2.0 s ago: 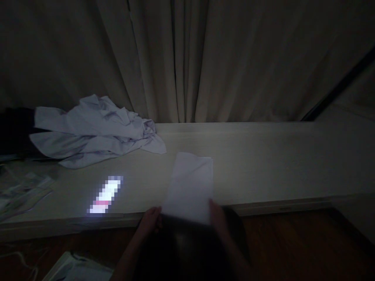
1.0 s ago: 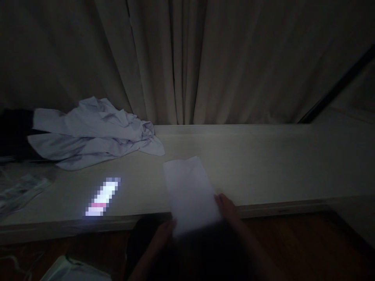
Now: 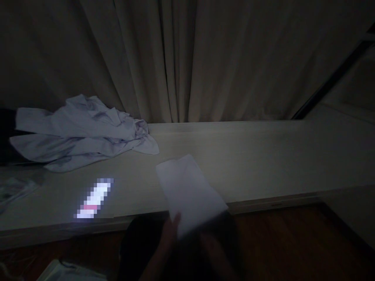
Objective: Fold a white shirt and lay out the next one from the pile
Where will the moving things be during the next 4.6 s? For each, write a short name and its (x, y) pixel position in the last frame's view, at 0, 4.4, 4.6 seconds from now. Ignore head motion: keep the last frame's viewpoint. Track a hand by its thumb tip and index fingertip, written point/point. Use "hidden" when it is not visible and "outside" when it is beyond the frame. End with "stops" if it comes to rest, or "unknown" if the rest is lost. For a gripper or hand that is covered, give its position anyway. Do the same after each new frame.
right hand: (202, 233)/(202, 234) (201, 221)/(199, 220) (212, 214)/(210, 213)

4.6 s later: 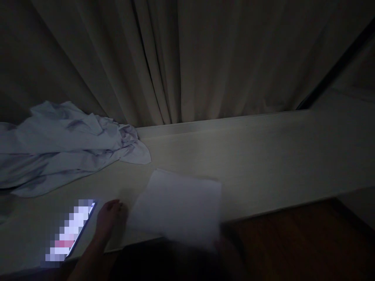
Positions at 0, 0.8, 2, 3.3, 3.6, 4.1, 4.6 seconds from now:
folded white shirt: (180, 208) (189, 209) (190, 207) (176, 214) stops
left hand: (122, 202)/(124, 200) (162, 176)/(162, 176) (177, 195)/(172, 182) (158, 221)/(154, 206) (157, 221)/(154, 207) (154, 226)/(150, 210) (148, 224)/(145, 210)
right hand: (216, 241)/(214, 237) (235, 227)/(235, 224) (205, 186)/(208, 176) (199, 210)/(199, 198) (199, 210)/(199, 198) (197, 212)/(197, 199) (197, 212)/(197, 199)

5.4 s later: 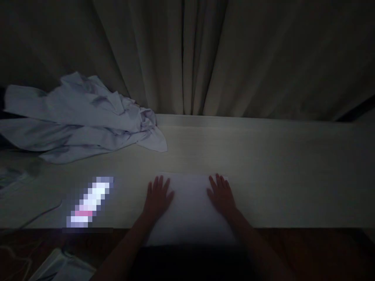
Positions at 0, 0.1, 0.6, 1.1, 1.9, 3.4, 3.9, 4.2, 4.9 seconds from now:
folded white shirt: (190, 208) (190, 208) (190, 208) (190, 208) (185, 212) (182, 211) (183, 211) (182, 214) (184, 215)
left hand: (171, 192)/(168, 180) (173, 192)/(168, 179) (157, 240)/(156, 217) (147, 242)/(156, 218) (142, 247)/(141, 226) unknown
right hand: (208, 190)/(210, 178) (208, 190)/(210, 178) (208, 225)/(207, 207) (210, 236)/(212, 212) (232, 250)/(222, 227) (232, 253)/(222, 227) (231, 251)/(222, 227) (232, 251)/(222, 227) (233, 235)/(233, 227)

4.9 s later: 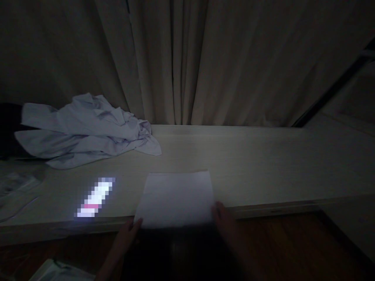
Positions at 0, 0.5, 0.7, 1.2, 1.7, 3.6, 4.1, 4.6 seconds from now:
folded white shirt: (177, 200) (177, 200) (177, 200) (178, 199) (181, 200) (156, 231) (181, 200) (183, 198)
left hand: (141, 218)/(141, 221) (139, 216)/(140, 222) (139, 217)/(140, 224) (138, 210)/(138, 212) (169, 190)/(165, 179) unknown
right hand: (214, 208)/(215, 206) (213, 205)/(214, 203) (215, 202)/(214, 203) (213, 193)/(214, 198) (196, 183)/(198, 174) (175, 200)/(167, 197) (212, 202)/(216, 195) (207, 210)/(207, 207)

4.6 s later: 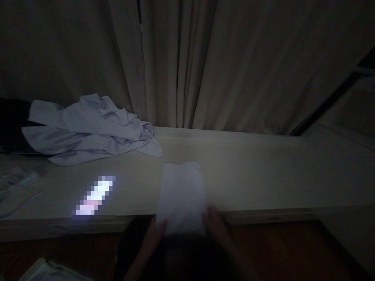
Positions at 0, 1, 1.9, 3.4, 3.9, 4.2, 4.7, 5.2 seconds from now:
folded white shirt: (182, 199) (175, 211) (168, 210) (168, 189) (180, 178) stops
left hand: (165, 219)/(163, 218) (151, 233)/(152, 230) (147, 230)/(153, 229) (136, 173)/(143, 166) (144, 197)/(150, 192) (148, 198)/(146, 199) (150, 191)/(148, 194) (148, 192)/(149, 191)
right hand: (205, 212)/(205, 209) (183, 182)/(187, 174) (161, 175)/(162, 170) (194, 160)/(192, 159) (215, 195)/(211, 188) (215, 198)/(212, 189) (215, 192)/(212, 191) (214, 200)/(211, 198)

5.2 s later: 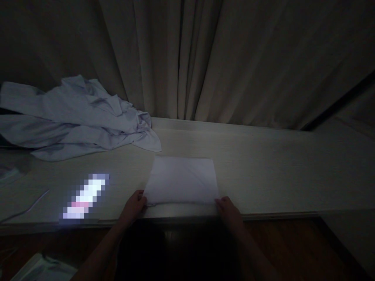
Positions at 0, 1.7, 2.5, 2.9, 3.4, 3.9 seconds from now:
folded white shirt: (182, 180) (181, 180) (179, 182) (179, 180) (176, 179) (181, 198)
left hand: (145, 195)/(147, 193) (160, 152)/(159, 154) unknown
right hand: (219, 205)/(216, 202) (219, 206)/(215, 201) (219, 206)/(215, 200) (210, 181)/(209, 174) (187, 166)/(190, 157) (193, 182)/(196, 170)

